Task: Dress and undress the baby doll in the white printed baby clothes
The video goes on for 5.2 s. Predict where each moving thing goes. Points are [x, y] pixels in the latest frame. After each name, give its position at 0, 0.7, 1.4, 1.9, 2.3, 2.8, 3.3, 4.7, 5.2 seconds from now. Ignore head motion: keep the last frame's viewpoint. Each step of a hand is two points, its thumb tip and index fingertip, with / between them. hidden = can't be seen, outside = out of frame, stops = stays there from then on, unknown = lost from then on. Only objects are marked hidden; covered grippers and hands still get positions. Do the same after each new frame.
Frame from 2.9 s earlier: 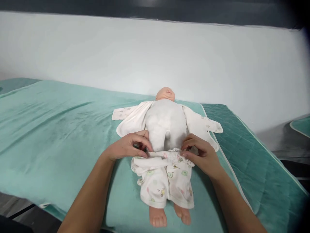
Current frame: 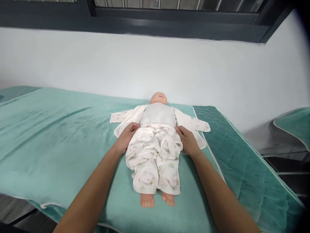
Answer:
white printed baby pants: [155, 157] [155, 154] [156, 154] [156, 155] [155, 156] [157, 154] [158, 154] [155, 156] [155, 149]
left hand: [142, 129]/[140, 129] [144, 134]/[141, 128] [143, 134]/[143, 131] [139, 127]/[136, 126] [143, 130]/[146, 124] [147, 124]/[148, 119] [145, 128]/[148, 118] [148, 120]/[146, 121] [145, 113]/[143, 115]
right hand: [175, 128]/[176, 134] [175, 147]/[169, 131] [177, 134]/[179, 134] [179, 130]/[183, 130] [175, 133]/[173, 127] [174, 126]/[173, 123] [174, 126]/[171, 123] [172, 122]/[175, 125] [171, 115]/[173, 118]

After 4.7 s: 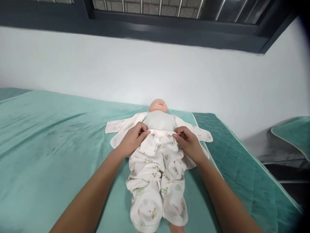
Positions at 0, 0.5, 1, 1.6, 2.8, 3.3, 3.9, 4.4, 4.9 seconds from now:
white printed baby pants: [158, 173] [157, 164] [158, 161] [159, 162] [162, 163] [161, 161] [159, 161] [158, 163] [161, 160]
left hand: [149, 130]/[147, 132] [146, 122]/[144, 124] [144, 122]/[142, 125] [142, 125]/[139, 130] [140, 131]/[142, 131] [146, 137]/[148, 131] [147, 137]/[148, 132] [144, 136]/[147, 135] [151, 134]/[153, 127]
right hand: [175, 134]/[178, 136] [174, 124]/[176, 127] [176, 126]/[178, 128] [185, 125]/[188, 126] [177, 132]/[178, 131] [176, 131]/[176, 129] [174, 133]/[174, 130] [175, 139]/[175, 134] [175, 133]/[172, 128]

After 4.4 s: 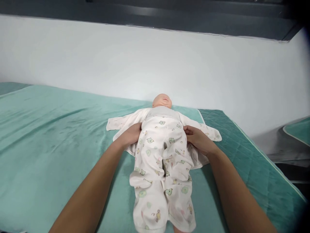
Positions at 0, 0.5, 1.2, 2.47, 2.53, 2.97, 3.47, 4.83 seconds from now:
left hand: [147, 134]/[150, 133] [155, 132]/[156, 124] [156, 133]/[157, 125] [154, 128]/[156, 125] [154, 128]/[157, 125] [154, 128]/[156, 125] [155, 127]/[157, 124] [154, 130]/[156, 124]
right hand: [181, 138]/[180, 133] [181, 131]/[177, 125] [179, 136]/[175, 128] [181, 134]/[177, 125] [180, 135]/[176, 125] [179, 131]/[176, 123] [176, 135]/[173, 127] [177, 132]/[175, 125]

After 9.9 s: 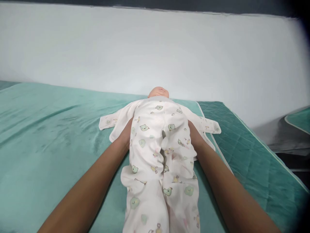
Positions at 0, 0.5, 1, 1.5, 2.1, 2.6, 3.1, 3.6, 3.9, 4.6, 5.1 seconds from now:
white printed baby pants: [159, 159] [159, 159] [160, 159] [160, 159] [160, 158] [158, 159] [156, 158] [155, 158] [157, 155] [158, 150] [157, 148]

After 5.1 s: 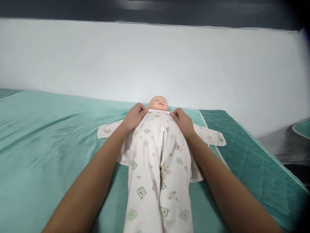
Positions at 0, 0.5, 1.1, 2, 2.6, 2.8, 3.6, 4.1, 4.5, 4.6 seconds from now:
white printed baby pants: [159, 163] [158, 162] [159, 166] [160, 172] [159, 173] [159, 172] [158, 178] [158, 176] [158, 179] [158, 179]
left hand: [148, 109]/[146, 112] [149, 111]/[149, 110] [147, 113]/[154, 112] [137, 130]/[139, 129] [138, 130]/[140, 129] [139, 130]/[139, 129] [150, 126]/[154, 116] [147, 122]/[152, 115] [138, 130]/[143, 125] [131, 151]/[135, 144]
right hand: [171, 113]/[173, 117] [170, 113]/[172, 117] [174, 117]/[167, 116] [180, 133]/[177, 132] [180, 132]/[176, 131] [179, 133]/[176, 131] [173, 128]/[167, 117] [176, 125]/[170, 116] [183, 160]/[179, 142] [178, 208]/[174, 185]

